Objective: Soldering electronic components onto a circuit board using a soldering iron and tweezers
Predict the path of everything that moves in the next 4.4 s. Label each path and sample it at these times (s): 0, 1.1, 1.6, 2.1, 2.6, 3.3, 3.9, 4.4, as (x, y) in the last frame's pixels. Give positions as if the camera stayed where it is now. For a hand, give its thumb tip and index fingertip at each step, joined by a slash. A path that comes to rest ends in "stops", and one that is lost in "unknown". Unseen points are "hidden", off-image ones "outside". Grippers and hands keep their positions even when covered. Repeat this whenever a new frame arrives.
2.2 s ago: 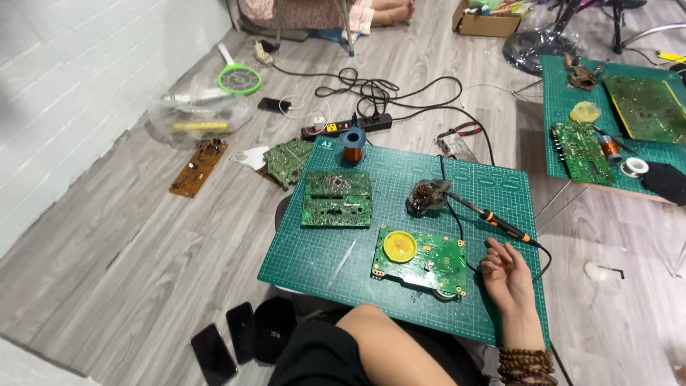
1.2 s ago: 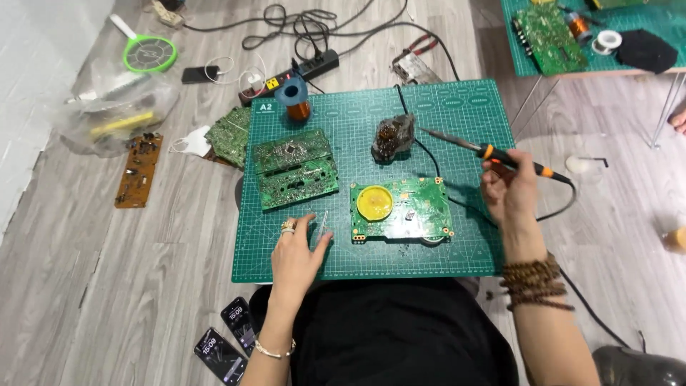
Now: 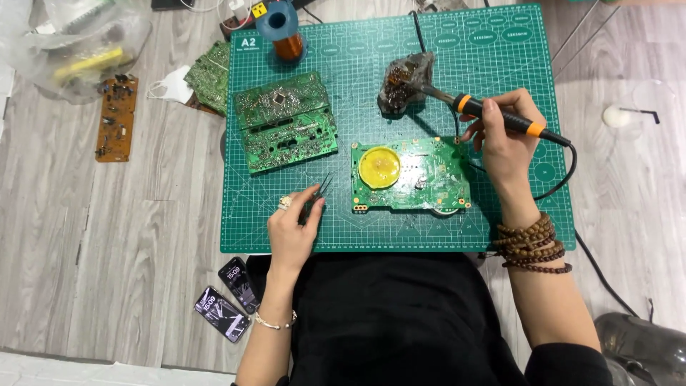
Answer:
black and orange soldering iron: (466, 105) (514, 182) (509, 183) (515, 183) (489, 88) (479, 92) (489, 103) (489, 103)
metal tweezers: (316, 196) (404, 196) (399, 200) (397, 198) (394, 203) (390, 204) (405, 217) (404, 208)
left hand: (321, 199)/(320, 189) (396, 216)/(398, 197) (410, 223)/(400, 200) (404, 220)/(394, 196) (391, 213)/(391, 197) (385, 209)/(391, 198) (393, 217)/(401, 201) (394, 214)/(396, 197)
right hand: (488, 97)/(482, 105) (554, 178)/(541, 188) (547, 181)/(535, 189) (554, 176)/(539, 185) (528, 76)/(509, 94) (500, 85)/(480, 105) (426, 208)/(415, 222) (416, 207)/(415, 220)

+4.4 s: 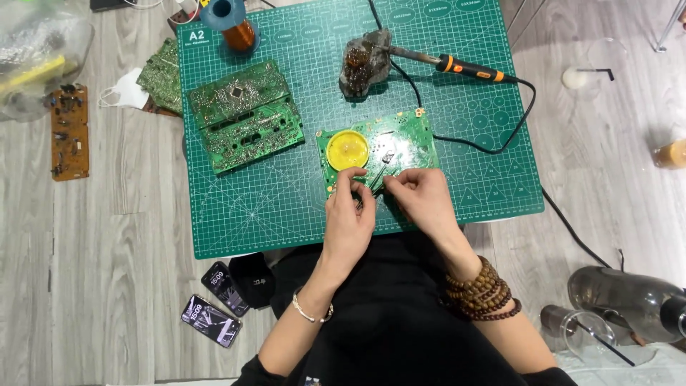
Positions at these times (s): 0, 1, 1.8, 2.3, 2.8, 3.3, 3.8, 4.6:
black and orange soldering iron: (448, 64) (448, 64) (448, 64) (454, 66) (487, 102) (476, 203) (456, 212) (442, 219)
metal tweezers: (374, 183) (371, 182) (370, 181) (353, 193) (358, 188) (368, 187) (367, 191) (364, 191)
small black chip: (388, 158) (387, 164) (387, 163) (377, 189) (385, 172) (392, 170) (384, 175) (381, 178)
left hand: (366, 192)/(366, 174) (362, 184)/(356, 165) (373, 185)/(370, 180) (357, 197)/(353, 187) (355, 199)/(358, 190) (367, 193)/(369, 187) (368, 196)/(364, 191) (365, 196)/(364, 191)
right hand: (387, 182)/(389, 195) (387, 171)/(397, 196) (449, 138)/(439, 139) (500, 58)/(478, 73) (523, 103)/(510, 106) (514, 221)/(499, 205) (486, 232)/(477, 220) (469, 238)/(462, 227)

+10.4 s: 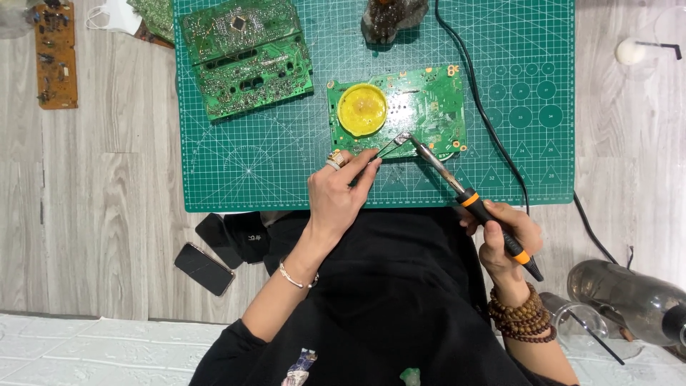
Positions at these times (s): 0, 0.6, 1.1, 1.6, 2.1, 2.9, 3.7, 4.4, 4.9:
black and orange soldering iron: (471, 199) (467, 200) (464, 200) (468, 198) (467, 198) (467, 202) (466, 204) (458, 205) (458, 207)
right hand: (492, 221)/(485, 206) (489, 222)/(482, 206) (486, 220)/(479, 206) (488, 219)/(481, 203) (489, 220)/(481, 205) (488, 221)/(480, 206) (488, 224)/(480, 208) (479, 225)/(472, 210) (476, 227)/(470, 211)

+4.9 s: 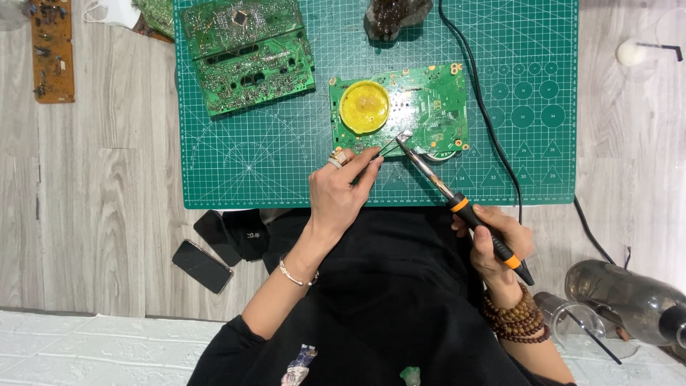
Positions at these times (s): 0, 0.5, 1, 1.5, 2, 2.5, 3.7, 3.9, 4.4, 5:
black and orange soldering iron: (459, 205) (463, 204) (458, 203) (471, 200) (473, 184) (471, 181) (486, 187) (482, 186) (469, 189) (452, 194)
metal tweezers: (378, 153) (380, 152) (380, 154) (381, 153) (375, 150) (376, 145) (364, 141) (371, 145) (370, 143) (376, 148)
small black chip: (404, 136) (404, 136) (404, 136) (407, 120) (403, 123) stops
left hand: (380, 159)/(379, 152) (380, 159)/(379, 153) (379, 159)/(380, 153) (380, 159)/(378, 152) (376, 158)/(373, 148) (375, 154)/(375, 143) (359, 149)/(366, 140) (364, 151)/(371, 142) (367, 152)/(370, 142) (374, 157)/(376, 147)
right hand: (476, 225)/(470, 209) (482, 224)/(476, 209) (475, 224)/(471, 209) (491, 220)/(483, 204) (499, 201)/(489, 190) (496, 201)/(488, 188) (516, 203)/(504, 190) (511, 203)/(499, 190) (494, 212)/(489, 195) (469, 217)/(470, 201)

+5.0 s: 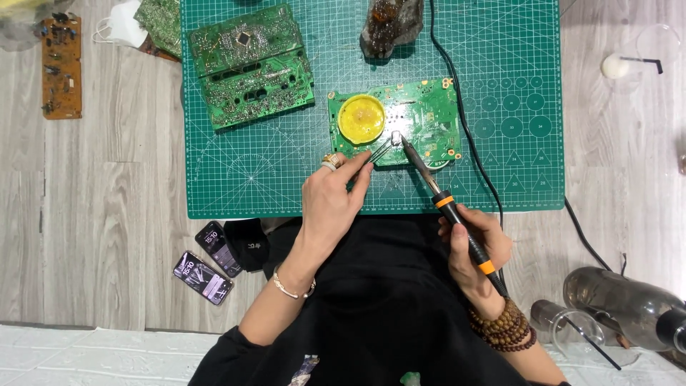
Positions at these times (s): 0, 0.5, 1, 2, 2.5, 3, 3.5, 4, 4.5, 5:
black and orange soldering iron: (444, 200) (436, 201) (435, 202) (433, 203) (436, 204) (434, 207) stops
right hand: (460, 222)/(461, 208) (444, 225)/(450, 213) (439, 227)/(447, 215) (437, 229)/(443, 216) stops

